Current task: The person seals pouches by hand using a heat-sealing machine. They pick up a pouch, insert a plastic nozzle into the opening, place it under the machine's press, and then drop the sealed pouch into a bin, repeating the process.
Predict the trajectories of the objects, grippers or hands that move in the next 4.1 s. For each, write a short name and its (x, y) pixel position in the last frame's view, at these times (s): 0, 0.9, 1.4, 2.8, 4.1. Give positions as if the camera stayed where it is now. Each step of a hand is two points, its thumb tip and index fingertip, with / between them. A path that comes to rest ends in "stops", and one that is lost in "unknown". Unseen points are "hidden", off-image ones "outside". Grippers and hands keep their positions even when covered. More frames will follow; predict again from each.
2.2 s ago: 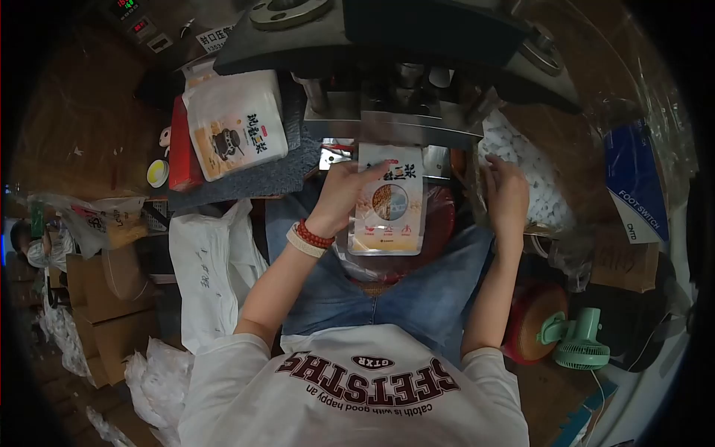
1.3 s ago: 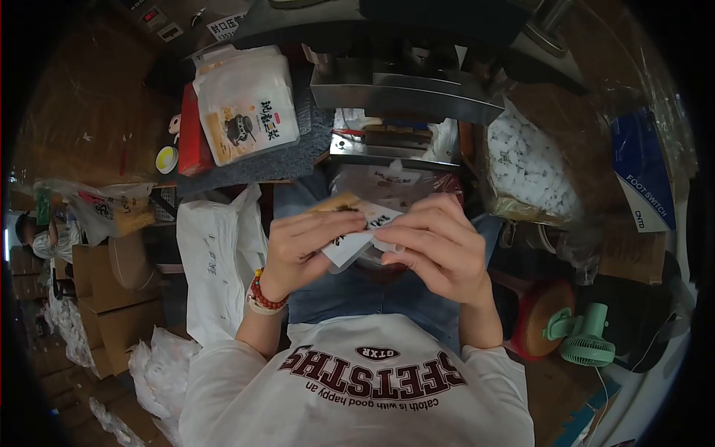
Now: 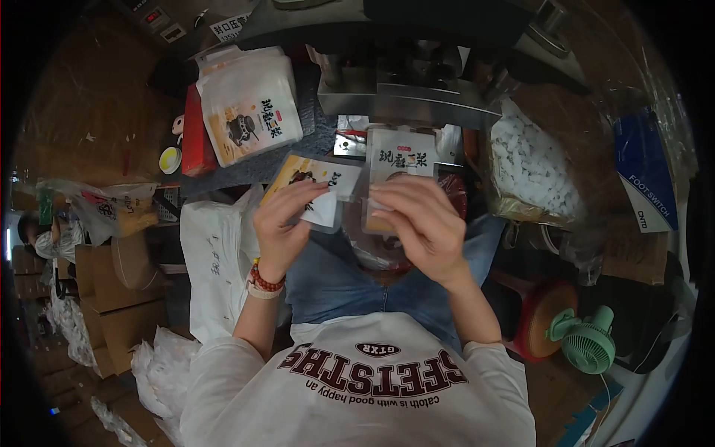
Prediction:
printed pouch: (313, 190) (401, 180) (401, 180) hidden hidden
printed pouch: (252, 114) (252, 114) (298, 181) (400, 174) hidden
printed pouch: hidden hidden (253, 113) (282, 169) (400, 182)
left hand: (300, 214)/(318, 185) (383, 152)/(381, 151) (300, 200)/(313, 177) (282, 197)/(296, 169) (306, 158)/(279, 122)
right hand: (392, 209)/(393, 189) (505, 147)/(509, 140) (402, 210)/(412, 186) (472, 171)/(498, 140) (521, 150)/(518, 140)

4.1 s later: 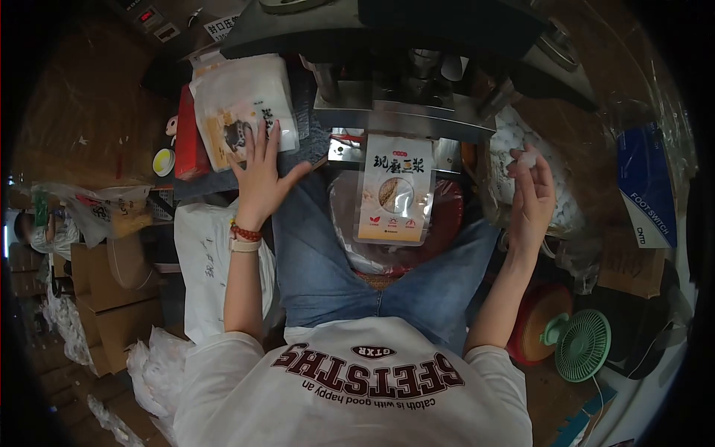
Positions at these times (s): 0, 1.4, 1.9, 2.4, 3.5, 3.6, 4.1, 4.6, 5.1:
printed pouch: (248, 121) (397, 207) (398, 186) (398, 186) hidden hidden hidden hidden hidden
printed pouch: hidden (245, 113) (245, 113) (308, 197) (396, 189) (396, 189) hidden hidden hidden
printed pouch: hidden hidden hidden (245, 117) (250, 129) (272, 166) (328, 206) (377, 213) (387, 210)
white plastic nozzle: (523, 158) (399, 145) hidden hidden hidden hidden hidden hidden hidden
white plastic nozzle: hidden hidden hidden hidden hidden hidden (404, 218) (409, 198) (410, 197)
left hand: (300, 162)/(273, 126) (391, 181)/(394, 190) (337, 144)/(317, 121) (298, 221)/(318, 198) (298, 170)/(274, 131) (294, 198)/(292, 161) (318, 225)/(341, 198) (361, 230)/(377, 208) (372, 222)/(383, 205)
right hand: (521, 160)/(517, 149) (505, 171)/(517, 155) (526, 163)/(527, 152) (379, 220)/(393, 208) (505, 160)/(510, 149) (512, 157)/(517, 150) (398, 233)/(417, 201) (416, 211)/(415, 187) (417, 218)/(410, 190)

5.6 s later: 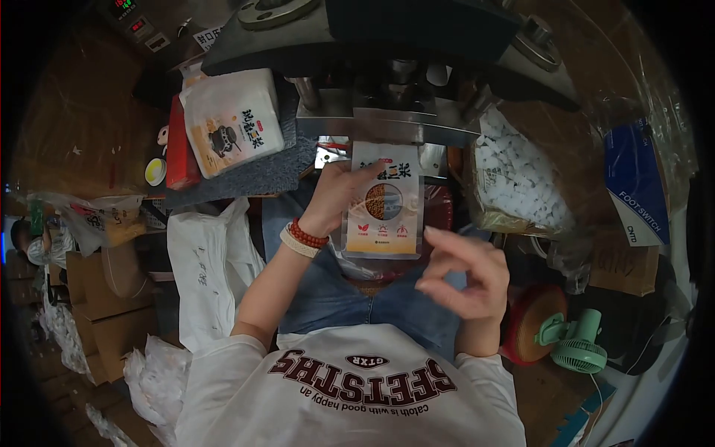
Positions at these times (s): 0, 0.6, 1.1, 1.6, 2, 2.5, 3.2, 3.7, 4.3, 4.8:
printed pouch: (234, 123) (231, 128) (231, 178) (282, 199) (370, 221) (384, 193) (373, 184) hidden hidden hidden
printed pouch: hidden hidden (229, 132) (229, 132) (229, 132) (229, 132) (281, 197) (379, 214) (379, 180) (379, 180)
printed pouch: hidden hidden hidden hidden hidden hidden (227, 129) (227, 129) (229, 132) (323, 203)
white plastic nozzle: hidden hidden hidden (386, 215) (396, 201) hidden hidden hidden hidden hidden
white plastic nozzle: hidden hidden hidden hidden hidden hidden (348, 207) (384, 153) stops
left hand: (380, 162)/(386, 165) (280, 103)/(251, 76) (281, 207)/(270, 173) (291, 218)/(303, 194) (363, 238)/(367, 231) (377, 167)/(385, 175) (282, 223)/(295, 197) (377, 185)/(382, 193) (284, 170)/(248, 134) (315, 225)/(333, 204)
right hand: (416, 279)/(421, 228) (480, 234)/(480, 210) (500, 162)/(505, 149) (384, 232)/(388, 214) (392, 217)/(393, 186) (477, 163)/(479, 150) (355, 224)/(361, 205) (478, 176)/(486, 156) (483, 162)/(485, 147) (372, 224)/(361, 207)

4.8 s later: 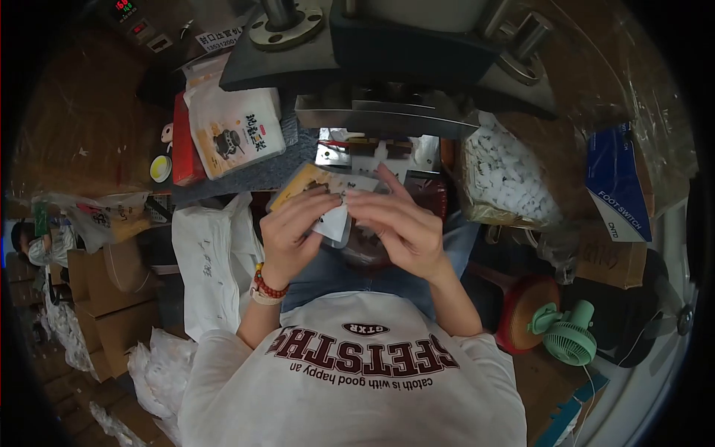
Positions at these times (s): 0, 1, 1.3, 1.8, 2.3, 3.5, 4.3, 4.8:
printed pouch: (326, 199) (377, 191) (377, 191) hidden hidden hidden hidden hidden
printed pouch: (236, 129) (236, 136) (289, 188) (374, 215) (378, 191) hidden hidden hidden
printed pouch: hidden hidden (235, 127) (235, 127) (235, 127) (372, 192) (370, 194) hidden
printed pouch: hidden hidden hidden hidden hidden (234, 129) (281, 188) (372, 222)
white plastic nozzle: hidden hidden (382, 199) (379, 156) hidden hidden hidden hidden
white plastic nozzle: hidden hidden hidden hidden hidden hidden (426, 184) (387, 167)
left hand: (318, 218)/(334, 200) (289, 179)/(262, 143) (283, 213)/(296, 189) (372, 195)/(375, 198) (341, 152)/(321, 131) (372, 157)/(379, 160) (283, 210)/(296, 185) (378, 201)/(381, 202)
right hand: (369, 218)/(360, 203) (494, 167)/(497, 157) (382, 211)/(388, 191) (436, 175)/(451, 144) (479, 160)/(486, 151) (492, 154)/(498, 141) (425, 194)/(422, 171) (410, 186)/(415, 166)

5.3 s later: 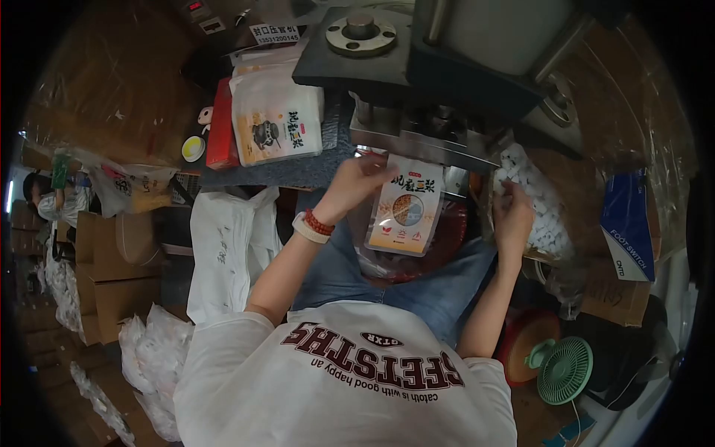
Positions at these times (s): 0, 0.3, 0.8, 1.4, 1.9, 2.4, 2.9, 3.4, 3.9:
printed pouch: (277, 121) (296, 168) (356, 223) (406, 209) (404, 207) hidden hidden hidden hidden
printed pouch: hidden (277, 119) (277, 119) (277, 119) (295, 177) (386, 225) (405, 209) (406, 205) hidden
printed pouch: hidden hidden hidden hidden (277, 119) (277, 119) (277, 119) (293, 175) (378, 239)
white plastic nozzle: hidden hidden hidden hidden (459, 217) (408, 216) hidden hidden hidden
left hand: (393, 173)/(389, 171) (306, 196)/(304, 161) (336, 230)/(360, 211) (405, 179)/(411, 185) (299, 203)/(313, 181) (380, 234)/(387, 226) (412, 176)/(415, 176) (294, 201)/(311, 181) (369, 241)/(386, 229)
right hand: (499, 196)/(506, 185) (515, 192)/(521, 183) (395, 242)/(392, 219) (502, 200)/(504, 189) (449, 229)/(452, 192) (401, 237)/(401, 199) (502, 202)/(510, 184) (504, 204)/(514, 188) (404, 256)/(405, 231)

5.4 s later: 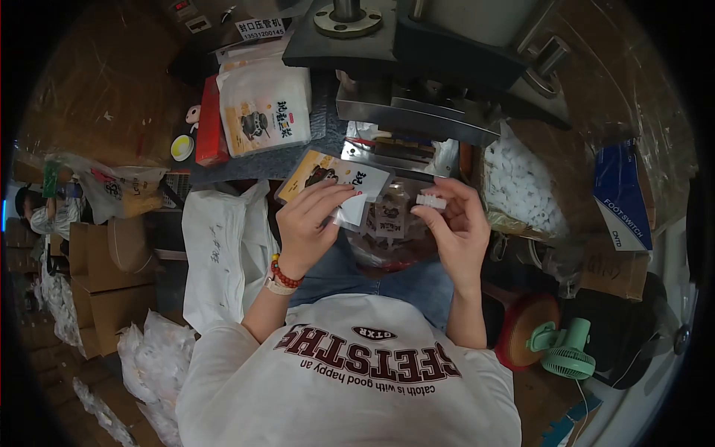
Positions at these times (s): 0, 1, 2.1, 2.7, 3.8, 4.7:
printed pouch: (333, 188) (398, 190) (398, 190) hidden hidden hidden
printed pouch: (265, 112) (265, 112) (378, 221) (399, 191) hidden hidden
printed pouch: hidden hidden (267, 109) (267, 109) (400, 217) (400, 189)
left hand: (332, 212)/(351, 190) (356, 143)/(339, 131) (368, 228)/(387, 214) (383, 160)/(377, 152) (402, 204)/(405, 199) (361, 142)/(350, 134)
right hand: (423, 205)/(429, 185) (489, 198)/(487, 189) (413, 238)/(413, 209) (496, 177)/(503, 168) (427, 194)/(431, 172) (499, 188)/(499, 168)

